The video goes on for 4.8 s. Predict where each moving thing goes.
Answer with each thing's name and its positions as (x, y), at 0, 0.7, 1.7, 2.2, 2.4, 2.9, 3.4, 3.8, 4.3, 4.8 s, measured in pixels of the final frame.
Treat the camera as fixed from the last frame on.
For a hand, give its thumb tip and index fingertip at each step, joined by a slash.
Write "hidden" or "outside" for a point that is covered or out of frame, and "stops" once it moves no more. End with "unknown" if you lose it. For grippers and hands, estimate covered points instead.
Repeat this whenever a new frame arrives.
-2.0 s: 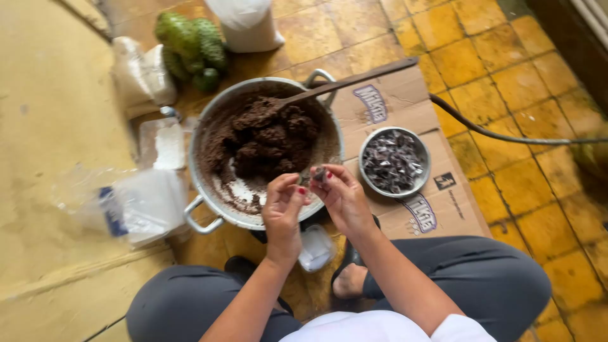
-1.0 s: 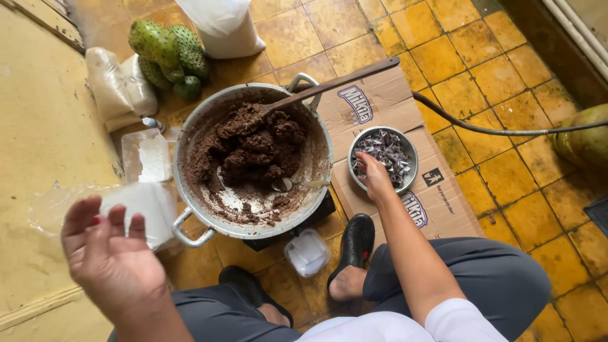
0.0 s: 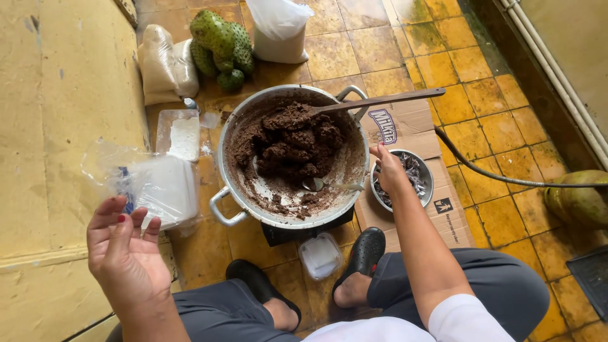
left hand: (129, 218)/(116, 204) (165, 211)/(153, 195) (261, 188)/(254, 193) (249, 191)/(230, 171) (250, 195)/(233, 173) (259, 202)/(253, 185) (321, 264)/(320, 260) (323, 247)/(314, 239) (327, 245)/(326, 254) (324, 246)/(323, 241)
right hand: (380, 145)/(368, 149) (383, 145)/(374, 145) (314, 221)/(313, 220) (328, 287)/(323, 276) (328, 282)/(323, 277) (322, 259)/(324, 259) (328, 248)/(328, 246) (333, 242)/(334, 241) (328, 242)/(329, 242) (331, 241)/(333, 246)

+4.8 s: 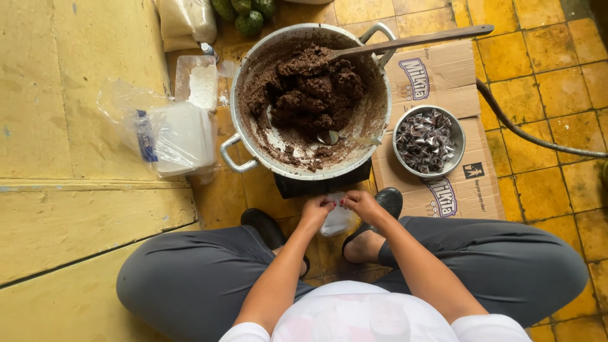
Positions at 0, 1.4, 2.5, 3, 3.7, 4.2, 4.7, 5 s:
metal spoon: (345, 139) (340, 139) (287, 126) (285, 127) (294, 135) (297, 135) (295, 138) (307, 138)
clear plastic sweet wrapper: (336, 201) (232, 131) (178, 153) (191, 149) (196, 149) stops
left hand: (334, 204)/(334, 200) (220, 141)/(206, 116) (171, 163)/(175, 150) (183, 157)/(187, 146) (189, 157)/(194, 146) stops
right hand: (342, 200)/(343, 205) (350, 147)/(355, 140) (303, 143)/(297, 131) (303, 143)/(294, 132) (311, 144)/(301, 136) (312, 151)/(302, 138) (308, 153)/(298, 142) (321, 155)/(313, 143)

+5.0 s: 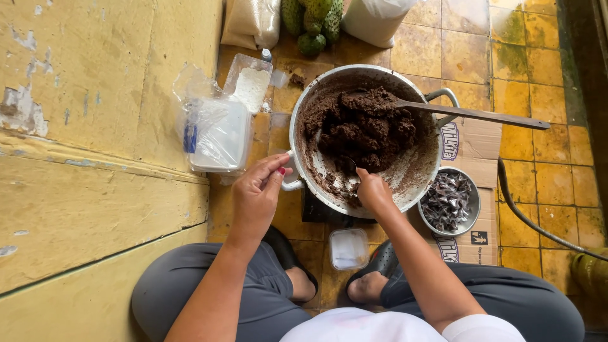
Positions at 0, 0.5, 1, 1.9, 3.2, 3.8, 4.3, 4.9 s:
metal spoon: (355, 167) (357, 183) (381, 171) (349, 185) (359, 177) (392, 195) stops
clear plastic sweet wrapper: (290, 161) (290, 161) (315, 167) (320, 172) (316, 175) (334, 190) (343, 202) (348, 203)
left hand: (281, 169)/(289, 159) (280, 170)/(289, 159) (307, 178)/(308, 156) (319, 182)/(313, 158) (310, 187)/(303, 157) (323, 192)/(315, 173) (330, 196)/(334, 193) (333, 204)/(341, 191)
right hand: (365, 187)/(356, 173) (365, 197)/(354, 187) (389, 189)/(377, 172) (357, 203)/(352, 182) (376, 198)/(368, 183) (346, 201)/(343, 189) (354, 208)/(349, 194) (358, 209)/(348, 194)

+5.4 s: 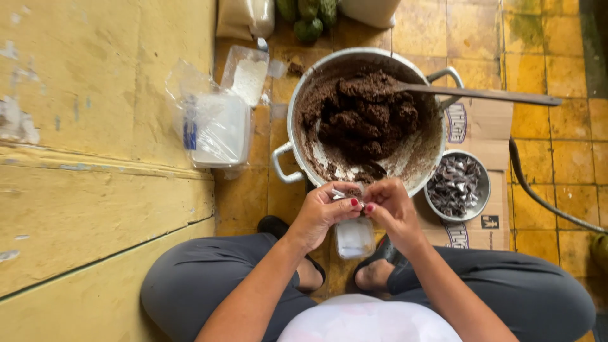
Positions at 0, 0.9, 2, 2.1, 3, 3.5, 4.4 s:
clear plastic sweet wrapper: (351, 197) (358, 200) (357, 201) (357, 202) (343, 187) (345, 194) (342, 190)
left hand: (358, 201)/(358, 186) (354, 202)/(356, 189) (351, 203)/(356, 189) (352, 203)/(356, 190) (340, 187)/(340, 177) (341, 188)/(345, 175) (335, 184)/(338, 178)
right hand: (369, 206)/(369, 192) (368, 206)/(369, 204) (373, 200)/(337, 165) (373, 201)/(338, 165) (345, 193)/(347, 181) (353, 192)/(348, 187) (346, 199)/(345, 182)

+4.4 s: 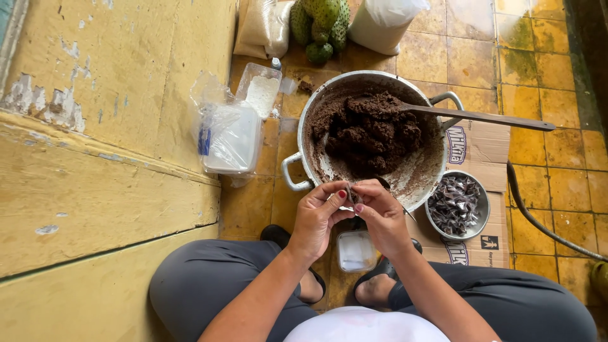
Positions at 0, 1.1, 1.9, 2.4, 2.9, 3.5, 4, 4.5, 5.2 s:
left hand: (344, 190)/(347, 185) (341, 194)/(344, 189) (342, 195)/(345, 189) (341, 192)/(348, 187) (352, 204)/(343, 184) (346, 198)/(346, 188) (342, 199)/(343, 191) (346, 205)/(347, 195) (352, 203)/(353, 195)
right hand: (354, 205)/(353, 189) (360, 199)/(357, 191) (353, 198)/(350, 190) (381, 185)/(362, 175) (369, 187)/(362, 184) (360, 195)/(357, 190) (353, 198)/(350, 193) (359, 202)/(354, 196) (363, 202)/(358, 197)

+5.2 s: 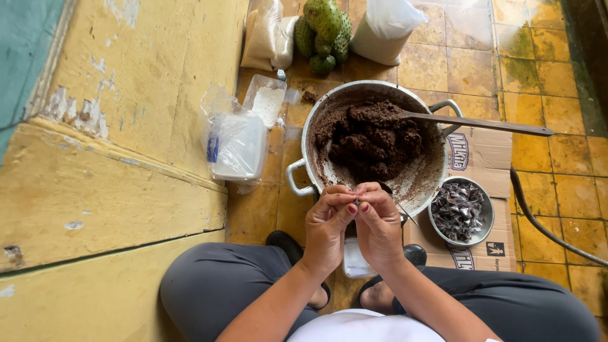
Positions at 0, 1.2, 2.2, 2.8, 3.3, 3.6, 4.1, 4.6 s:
clear plastic sweet wrapper: (357, 202) (442, 201) (465, 193) (477, 225) hidden hidden hidden hidden
left hand: (352, 203)/(353, 196) (439, 215)/(436, 201) (465, 198)/(460, 179) (435, 203)/(437, 188) (354, 152)/(348, 141) (318, 158)/(323, 149) (301, 169)/(306, 161) (311, 172)/(315, 166)
right hand: (363, 203)/(359, 198) (461, 206)/(463, 205) (472, 190)/(468, 188) (498, 230)/(488, 225) (421, 215)/(426, 213) (381, 251)/(383, 248) (371, 247)/(378, 237) (369, 246)/(375, 242)

